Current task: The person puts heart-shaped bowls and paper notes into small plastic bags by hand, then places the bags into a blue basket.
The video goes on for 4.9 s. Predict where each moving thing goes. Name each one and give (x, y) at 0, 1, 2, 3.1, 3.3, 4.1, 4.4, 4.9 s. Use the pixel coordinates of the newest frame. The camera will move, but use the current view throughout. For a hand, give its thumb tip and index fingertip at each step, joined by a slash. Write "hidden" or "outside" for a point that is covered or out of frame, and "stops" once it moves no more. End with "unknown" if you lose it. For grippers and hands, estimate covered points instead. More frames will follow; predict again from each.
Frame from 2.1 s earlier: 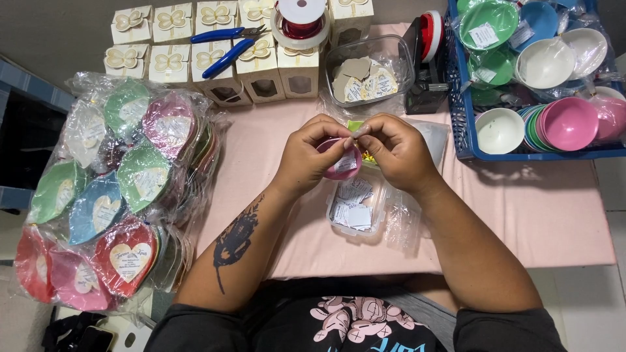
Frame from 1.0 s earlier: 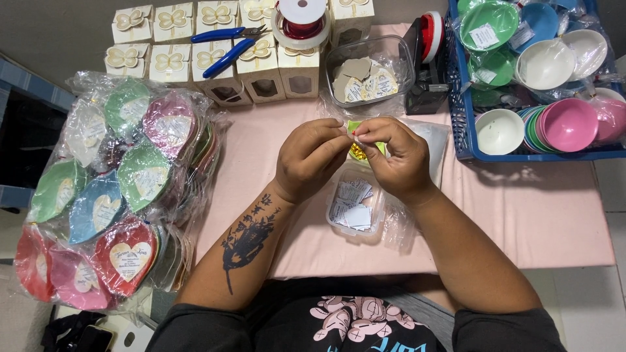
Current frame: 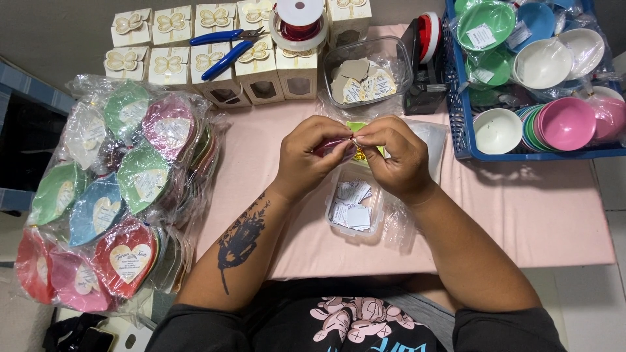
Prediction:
pink bowl wrapped in a clear bag: (331, 150) hidden (335, 171) (365, 112) (431, 75) outside outside outside
left hand: (351, 142)/(352, 132) (346, 142)/(351, 140) (343, 141)/(350, 138) (312, 112)/(332, 120) (314, 111)/(333, 120) (324, 112)/(334, 115) (326, 111)/(336, 114) (344, 130)/(347, 132)
right hand: (357, 138)/(357, 141) (359, 137)/(362, 137) (353, 154)/(354, 156) (393, 107)/(390, 106) (466, 71)/(463, 67) outside outside (433, 194)/(431, 188)

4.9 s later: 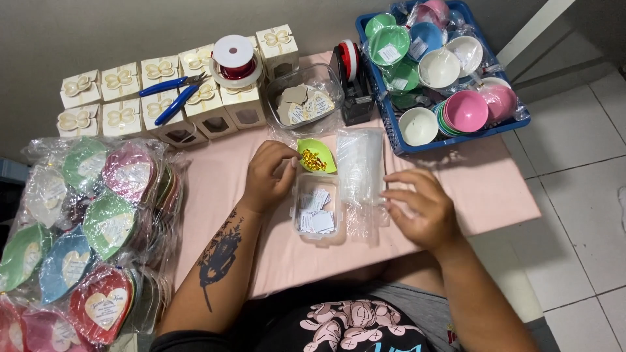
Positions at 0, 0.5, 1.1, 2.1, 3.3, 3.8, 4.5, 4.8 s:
small clear plastic bag: hidden (371, 193) (390, 185) (312, 136) (297, 140) (284, 145) (290, 149) (300, 151)
left hand: (297, 158)/(301, 159) (350, 221)/(355, 212) (329, 207)/(350, 182) (283, 145)/(285, 147) (268, 140)/(277, 145) (270, 152)/(284, 135) (266, 141)/(283, 133) (275, 144)/(288, 134)
right hand: (385, 201)/(382, 195) (376, 228)/(375, 227) (426, 153)/(424, 153) (337, 123)/(339, 121) (325, 153)/(320, 127) (308, 169)/(303, 169) (411, 108)/(397, 106) (431, 122)/(409, 119)

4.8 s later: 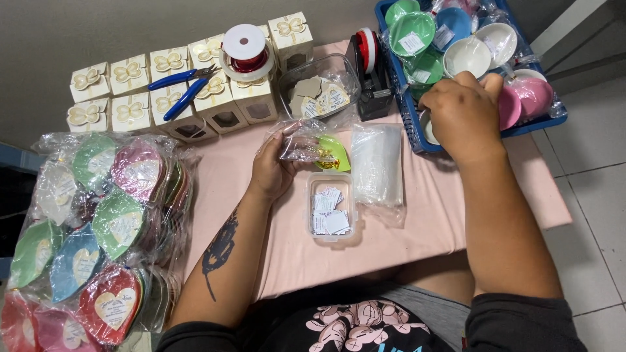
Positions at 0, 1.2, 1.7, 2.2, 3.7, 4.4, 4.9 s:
small white bowl: (433, 126) (437, 112) (348, 126) (319, 136) (304, 138) (301, 142) (290, 141)
small clear plastic bag: (306, 143) (305, 142) (293, 133) (276, 132) (300, 138) (307, 139) (308, 134)
left hand: (281, 134)/(295, 125) (282, 135)/(297, 125) (264, 133)/(274, 117) (292, 142)/(288, 122) (298, 141)/(288, 121) (293, 140)/(294, 126) (289, 135)/(288, 122)
right hand: (446, 113)/(422, 110) (446, 92)/(440, 93) (363, 106)/(360, 104) (337, 120)/(334, 114) (327, 128)/(322, 118) (323, 135)/(331, 131) (326, 132)/(344, 111)

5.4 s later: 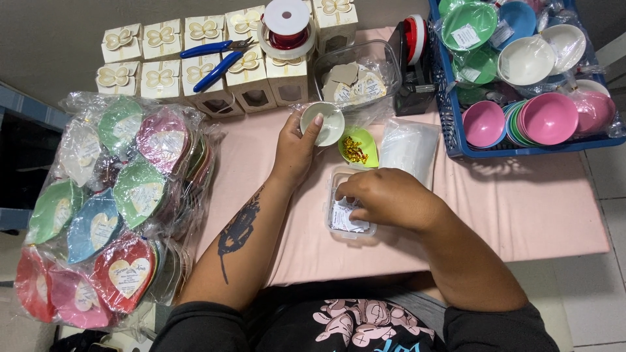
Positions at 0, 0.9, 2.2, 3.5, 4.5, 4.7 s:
small white paper note: hidden (349, 168) (358, 121) (361, 126) (343, 124) (336, 132)
right hand: (353, 217)/(347, 200) (356, 169)/(343, 162) (373, 118)/(372, 105) (360, 128)/(362, 114) (362, 120)/(360, 111) (361, 120)/(361, 109)

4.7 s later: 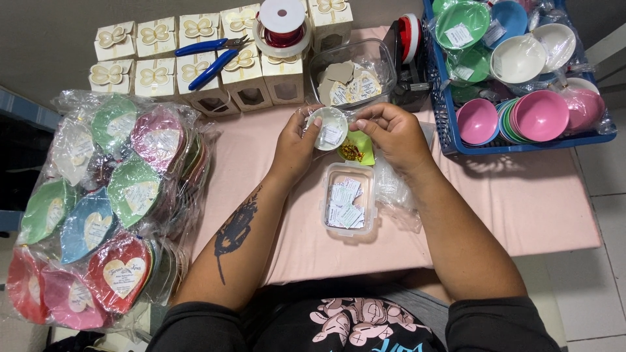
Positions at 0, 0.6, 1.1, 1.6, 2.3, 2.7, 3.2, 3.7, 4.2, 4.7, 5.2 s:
small white bowl: (327, 128) (322, 131) (322, 139) (320, 131) (305, 130) (322, 138) (327, 143) (318, 138) (318, 142) (317, 143) (326, 147)
small clear plastic bag: (337, 127) (335, 129) (336, 134) (337, 119) (307, 118) (330, 126) (332, 136) (325, 128) (326, 135) (326, 136) (335, 141)
left hand: (318, 122)/(322, 109) (342, 140)/(310, 96) (345, 148)/(332, 110) (322, 136)/(326, 116) (281, 120)/(319, 102) (311, 134)/(331, 107) (348, 152)/(345, 114) (324, 137)/(329, 115) (329, 140)/(335, 126) (329, 138)/(329, 131) (345, 146)/(339, 138)
right hand: (356, 120)/(356, 110) (353, 119)/(353, 118) (358, 121)/(356, 118) (362, 117)/(360, 119) (328, 159)/(316, 127) (333, 159)/(329, 129) (348, 133)/(342, 131) (354, 126)/(360, 109) (337, 138)/(338, 136) (336, 140)/(334, 136) (348, 132)/(352, 132)

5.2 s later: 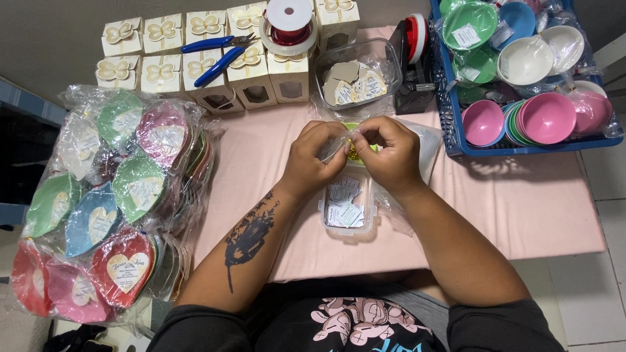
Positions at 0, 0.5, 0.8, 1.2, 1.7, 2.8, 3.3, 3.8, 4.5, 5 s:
small white bowl: (331, 148) hidden hidden hidden hidden (333, 148) (330, 153) (330, 150) (333, 146) (330, 126)
small clear plastic bag: (340, 142) (332, 135) (332, 136) (339, 132) (347, 135) (339, 144) (335, 150) (337, 145) (339, 140) (333, 131)
left hand: (350, 147)/(344, 139) (334, 134)/(339, 131) (334, 133)/(342, 132) (337, 152)/(342, 116) (340, 149)/(344, 113) (342, 147)/(344, 132) (342, 155)/(348, 140) (346, 152)/(346, 135) (354, 151)/(347, 121) (341, 143)/(325, 119)
right hand: (353, 133)/(357, 133) (345, 141)/(343, 137) (344, 140)/(337, 137) (354, 143)/(345, 134) (342, 146)/(348, 116) (350, 136)/(353, 130) (346, 148)/(341, 146) (344, 141)/(341, 133) (354, 130)/(351, 131) (354, 131)/(351, 133)

